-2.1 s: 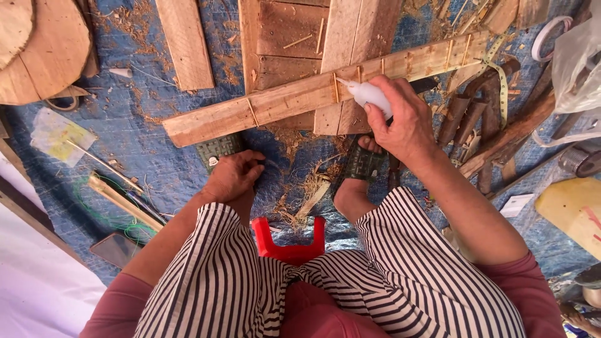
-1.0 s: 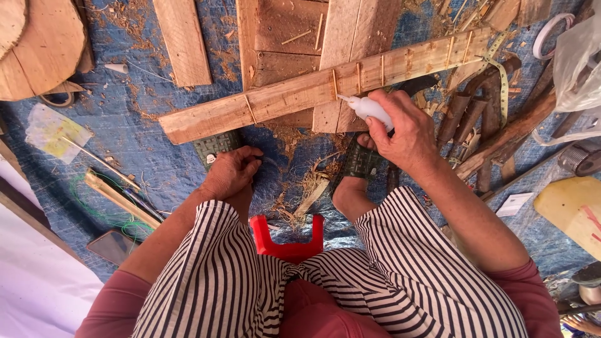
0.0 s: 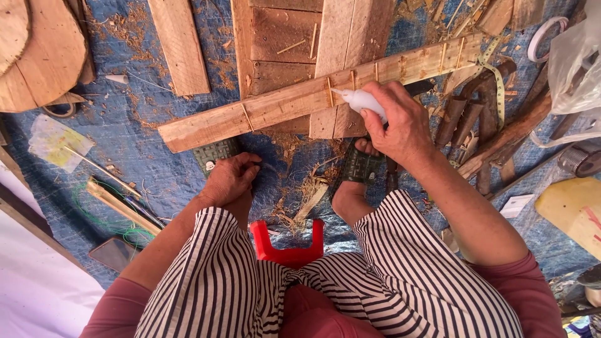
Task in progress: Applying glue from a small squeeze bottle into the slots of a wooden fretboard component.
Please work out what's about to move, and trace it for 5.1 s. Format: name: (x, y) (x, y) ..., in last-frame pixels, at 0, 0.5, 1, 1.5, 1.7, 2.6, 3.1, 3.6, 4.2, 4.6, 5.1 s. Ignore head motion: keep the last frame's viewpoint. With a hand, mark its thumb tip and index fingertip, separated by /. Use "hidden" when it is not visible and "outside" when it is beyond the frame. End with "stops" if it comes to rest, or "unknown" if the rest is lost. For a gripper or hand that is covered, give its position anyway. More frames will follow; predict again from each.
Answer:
small white squeeze glue bottle: (363, 101) (362, 100) (380, 137) (348, 165) (358, 157) (457, 81) (467, 95) (455, 106) (442, 115) stops
thin short wooden fret stick: (313, 41) (313, 41) (313, 41) (308, 34) (306, 31) (289, 38) hidden hidden hidden hidden hidden
left hand: (252, 171)/(257, 161) (252, 171)/(257, 162) (267, 178)/(265, 177) (297, 41)/(301, 21) (287, 45)/(294, 22) (274, 29)/(269, 20) (357, 62)/(359, 62) (363, 63)/(364, 59) (352, 93)/(364, 49) (359, 95)/(355, 54) (353, 105)/(362, 52)
right hand: (364, 108)/(364, 88) (362, 105)/(362, 85) (383, 150)/(371, 124) (350, 175)/(347, 152) (359, 166)/(357, 142) (451, 93)/(464, 64) (456, 106)/(478, 80) (445, 119)/(462, 92) (431, 127)/(453, 101) (428, 128)/(449, 102) (426, 128)/(446, 102)

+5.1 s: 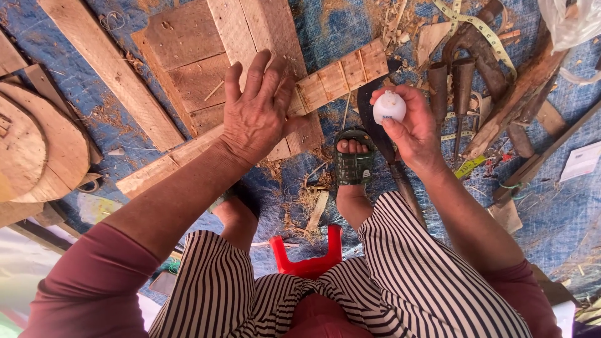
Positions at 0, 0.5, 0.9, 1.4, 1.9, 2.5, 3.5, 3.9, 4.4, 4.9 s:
small white squeeze glue bottle: (389, 108) (387, 110) (372, 117) (372, 113) (373, 117) (377, 116) (346, 121) (364, 120) (377, 109) (356, 109)
long wooden fretboard with frets: (296, 100) (296, 100) (296, 100) (258, 121) (264, 117) (263, 121) stops
left hand: (304, 122)/(289, 74) (309, 114)/(297, 74) (303, 118)/(304, 72) (318, 121)/(299, 69) (315, 114)/(296, 80) (260, 126)/(244, 91) (186, 181)/(150, 140) (177, 198)/(138, 148) (163, 192)/(148, 165) (170, 192)/(151, 165)
right hand: (383, 124)/(392, 92) (381, 125)/(389, 93) (371, 132)/(373, 101) (371, 129)/(374, 97) (372, 132)/(373, 100) (375, 132)/(378, 101) (347, 133)/(342, 105) (364, 132)/(364, 105) (377, 123)/(382, 92) (357, 120)/(359, 93)

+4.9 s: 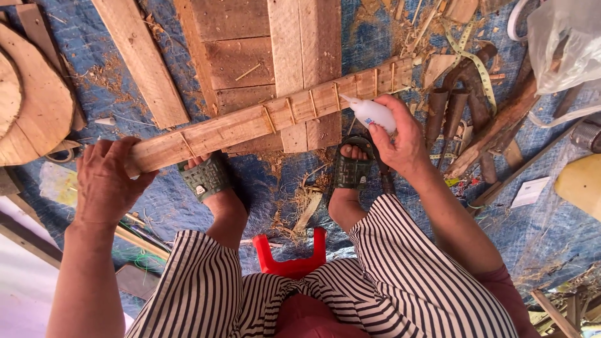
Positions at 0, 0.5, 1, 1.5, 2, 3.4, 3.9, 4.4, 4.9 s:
small white squeeze glue bottle: (373, 115) (392, 114) (393, 121) (393, 120) (392, 120) (391, 122) (391, 123) (393, 135) (397, 122)
left hand: (153, 174)/(136, 141) (222, 157)/(191, 107) (280, 133)/(264, 102) (285, 140)/(269, 92) (280, 131)/(260, 104) (278, 140)/(257, 107) (279, 135)/(258, 104) (279, 136)/(259, 106) (284, 132)/(261, 100)
right hand: (372, 125)/(379, 100) (393, 128)/(398, 97) (397, 133)/(398, 105) (397, 133)/(399, 105) (398, 134)/(397, 106) (392, 137)/(397, 106) (392, 137)/(397, 106) (395, 148)/(404, 120) (394, 136)/(407, 111)

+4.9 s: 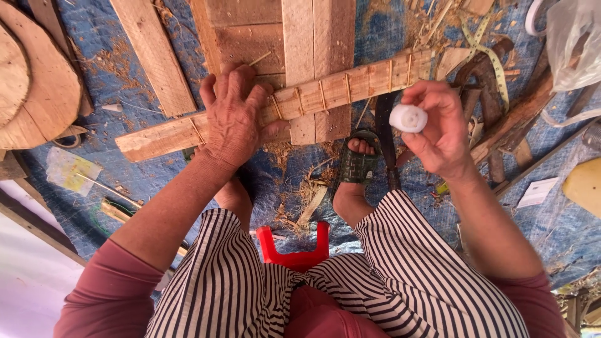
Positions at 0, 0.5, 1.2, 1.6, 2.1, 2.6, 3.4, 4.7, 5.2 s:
small white squeeze glue bottle: (408, 118) outside (330, 7) stops
left hand: (292, 124)/(269, 90) (290, 127)/(269, 81) (291, 127)/(265, 77) (288, 130)/(264, 69) (288, 126)/(265, 62) (286, 127)/(265, 57) (287, 128)/(264, 61) (275, 136)/(250, 77) (275, 131)/(259, 87)
right hand: (404, 132)/(420, 107) (334, 17)/outside (316, 103)/(304, 104) (285, 112)/(276, 89) (285, 114)/(267, 91) (284, 114)/(272, 94) (282, 115)/(273, 95) (287, 113)/(288, 95) (287, 113)/(278, 86)

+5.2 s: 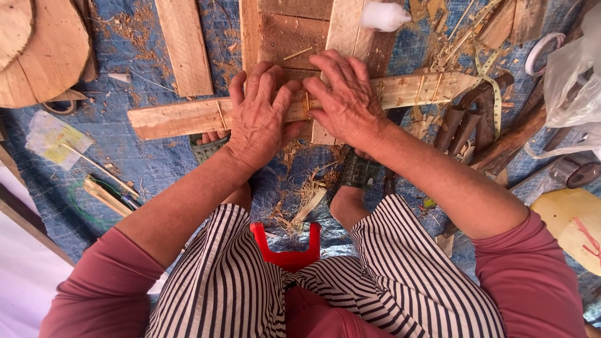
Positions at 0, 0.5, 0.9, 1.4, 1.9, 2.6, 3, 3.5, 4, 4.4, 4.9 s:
left hand: (301, 128)/(298, 82) (303, 125)/(298, 91) (305, 123)/(301, 85) (304, 116)/(300, 92) (305, 122)/(305, 79) (301, 119)/(298, 94) (300, 122)/(300, 90) (303, 117)/(297, 91) (301, 136)/(308, 71) (279, 127)/(284, 84) (280, 142)/(265, 144)
right hand: (312, 112)/(310, 83) (311, 112)/(316, 98) (309, 110)/(311, 100) (309, 105)/(314, 102) (308, 112)/(322, 95) (321, 100)/(323, 87) (326, 105)/(318, 108) (326, 115)/(308, 107) (331, 124)/(307, 105) (321, 112)/(309, 107) (339, 149)/(338, 149)

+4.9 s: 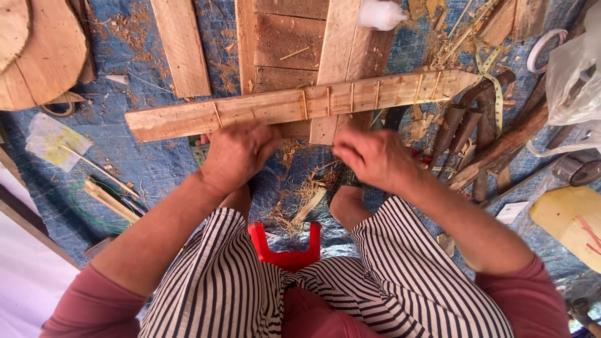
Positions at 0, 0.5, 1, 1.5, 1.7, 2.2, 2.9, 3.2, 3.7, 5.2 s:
small white squeeze glue bottle: (380, 15) (380, 15) (380, 15) (380, 15) (380, 15) (380, 15) (380, 15) (380, 15) (380, 15) (399, 117)
long wooden fretboard with frets: (301, 103) (301, 103) (301, 103) (301, 103) (301, 103) (301, 103) (301, 103) (301, 103) (307, 103) (288, 110)
left hand: (281, 140)/(265, 143) (241, 170)/(228, 146) (232, 191)/(241, 180) (229, 186)/(240, 179) (230, 186)/(240, 180) (231, 187)/(241, 180) (136, 153)/(132, 134) (104, 109)/(94, 94) (133, 106)/(140, 98) (123, 131)/(126, 124)
right hand: (340, 147)/(339, 147) (358, 187)/(358, 165) (366, 191)/(346, 170) (396, 106)/(393, 92) (365, 112)/(376, 79) (360, 109)/(369, 80) (381, 113)/(388, 76) (379, 113)/(385, 76) (380, 112)/(387, 76) (398, 128)/(410, 101)

